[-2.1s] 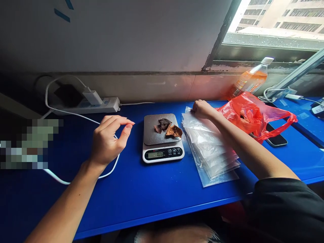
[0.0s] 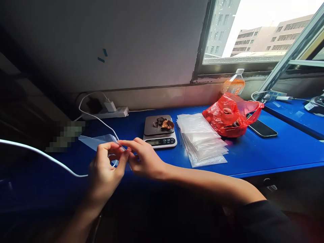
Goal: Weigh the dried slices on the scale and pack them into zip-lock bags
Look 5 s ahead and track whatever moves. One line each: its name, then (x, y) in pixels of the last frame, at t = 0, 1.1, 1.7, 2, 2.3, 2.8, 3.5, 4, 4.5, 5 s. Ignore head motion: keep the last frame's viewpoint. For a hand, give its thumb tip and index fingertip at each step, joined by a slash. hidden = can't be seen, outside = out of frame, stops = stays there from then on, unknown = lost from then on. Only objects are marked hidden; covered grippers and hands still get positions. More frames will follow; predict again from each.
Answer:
clear zip-lock bag: (100, 146) (121, 140) (141, 136) (132, 133) (133, 136) (130, 140) (129, 139) (129, 137) (132, 138) (137, 138)
bunch of brown dried slices: (165, 124) (165, 124) (165, 124) (165, 124) (164, 123) (166, 116) hidden hidden hidden (141, 140)
left hand: (128, 151)/(119, 148) (129, 148)/(125, 142) (142, 154)/(146, 119) (147, 137)/(141, 107) (146, 143)/(140, 113) (147, 145)/(134, 111) (149, 138)/(127, 109) (147, 136)/(126, 108) (150, 142)/(132, 111) (129, 119)/(128, 115)
right hand: (126, 159)/(117, 146) (136, 146)/(130, 138) (143, 151)/(138, 122) (162, 119)/(160, 112) (170, 124)/(164, 116) (168, 116)/(164, 116) (141, 116)/(145, 127) (157, 126)/(158, 128) (141, 124)/(142, 123) (154, 123)/(151, 123)

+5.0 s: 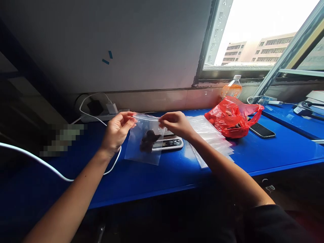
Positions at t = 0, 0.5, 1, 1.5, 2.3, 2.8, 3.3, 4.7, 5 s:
clear zip-lock bag: (145, 138) (140, 143) (144, 155) (146, 163) (97, 120) (123, 131) (126, 131) stops
bunch of brown dried slices: (149, 140) (143, 147) (149, 156) (155, 155) (99, 131) (118, 136) hidden hidden hidden
left hand: (138, 118)/(135, 115) (135, 119)/(134, 119) (145, 126)/(143, 129) (150, 129)/(149, 130) (64, 91)/(57, 90) (122, 115)/(119, 112) (136, 130)/(136, 130) stops
right hand: (162, 123)/(158, 123) (162, 129)/(154, 119) (154, 129)/(152, 119) (151, 132)/(149, 125) (188, 104)/(182, 102) (239, 113)/(231, 111) (226, 106)/(229, 110) (241, 110)/(238, 111) unknown

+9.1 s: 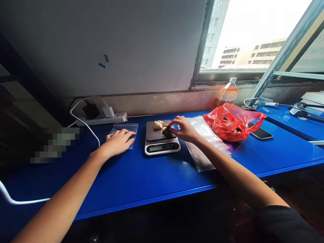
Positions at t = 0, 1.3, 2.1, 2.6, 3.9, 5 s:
clear zip-lock bag: hidden hidden hidden hidden (203, 144) (196, 126)
dark flat dried slice: hidden hidden (256, 99) (168, 133) stops
right hand: (170, 129)/(169, 129) (230, 107)/(233, 108) (258, 102)/(263, 90) (170, 128)/(169, 129) (189, 124)/(184, 119) (196, 109)/(190, 101)

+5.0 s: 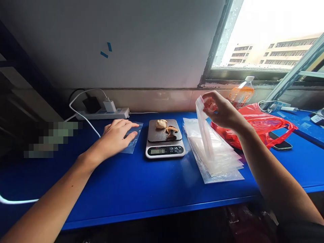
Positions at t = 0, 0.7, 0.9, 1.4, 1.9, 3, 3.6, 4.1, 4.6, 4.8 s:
clear zip-lock bag: (205, 130) (133, 178) (133, 172) (135, 191) (135, 182) (143, 162) (138, 149) (133, 148) stops
left hand: (136, 132)/(138, 128) (146, 145)/(151, 141) (153, 150)/(156, 151) (156, 154)/(156, 159) (156, 154)/(155, 160) (160, 184)/(168, 144) (156, 166)/(159, 129) (155, 162)/(156, 127) (153, 159)/(155, 129) (153, 160)/(156, 130)
right hand: (206, 110)/(200, 101) (159, 153)/(161, 135) (158, 157)/(162, 135) (161, 160)/(158, 146) (159, 161)/(154, 148) (156, 181)/(154, 145) (171, 138)/(170, 130) (173, 136)/(175, 133) (171, 136)/(171, 137) (172, 133)/(173, 131)

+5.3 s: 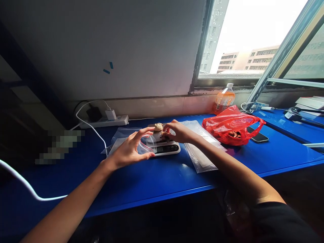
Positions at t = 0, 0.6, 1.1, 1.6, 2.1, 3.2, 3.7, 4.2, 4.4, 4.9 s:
clear zip-lock bag: (135, 148) (133, 147) (134, 142) (135, 143) (134, 150) (131, 155) (133, 153) (129, 148) (128, 150) (125, 148)
pale cream dried slice: (158, 127) (158, 127) (158, 127) (158, 127) (158, 127) (158, 127) (158, 127) (159, 128) (152, 135) (141, 138)
orange-brown dried slice: (166, 134) (161, 148) hidden hidden hidden hidden hidden hidden hidden hidden
dark flat dried slice: (169, 139) (174, 163) (172, 164) (170, 165) (168, 165) hidden hidden hidden hidden hidden
left hand: (154, 155)/(154, 130) (154, 155)/(156, 132) (150, 149)/(146, 122) (151, 150)/(147, 123) (151, 154)/(149, 125) (158, 166)/(159, 134) (157, 157)/(156, 130) (152, 147)/(143, 121) (152, 148)/(142, 121) (151, 145)/(139, 119)
right hand: (166, 134)/(164, 134) (170, 140)/(165, 138) (157, 161)/(160, 156) (164, 158)/(168, 156) (168, 161)/(171, 159) (148, 152)/(147, 152) (153, 138)/(151, 139) (156, 133)/(156, 126) (153, 142)/(150, 127) (147, 142)/(142, 137)

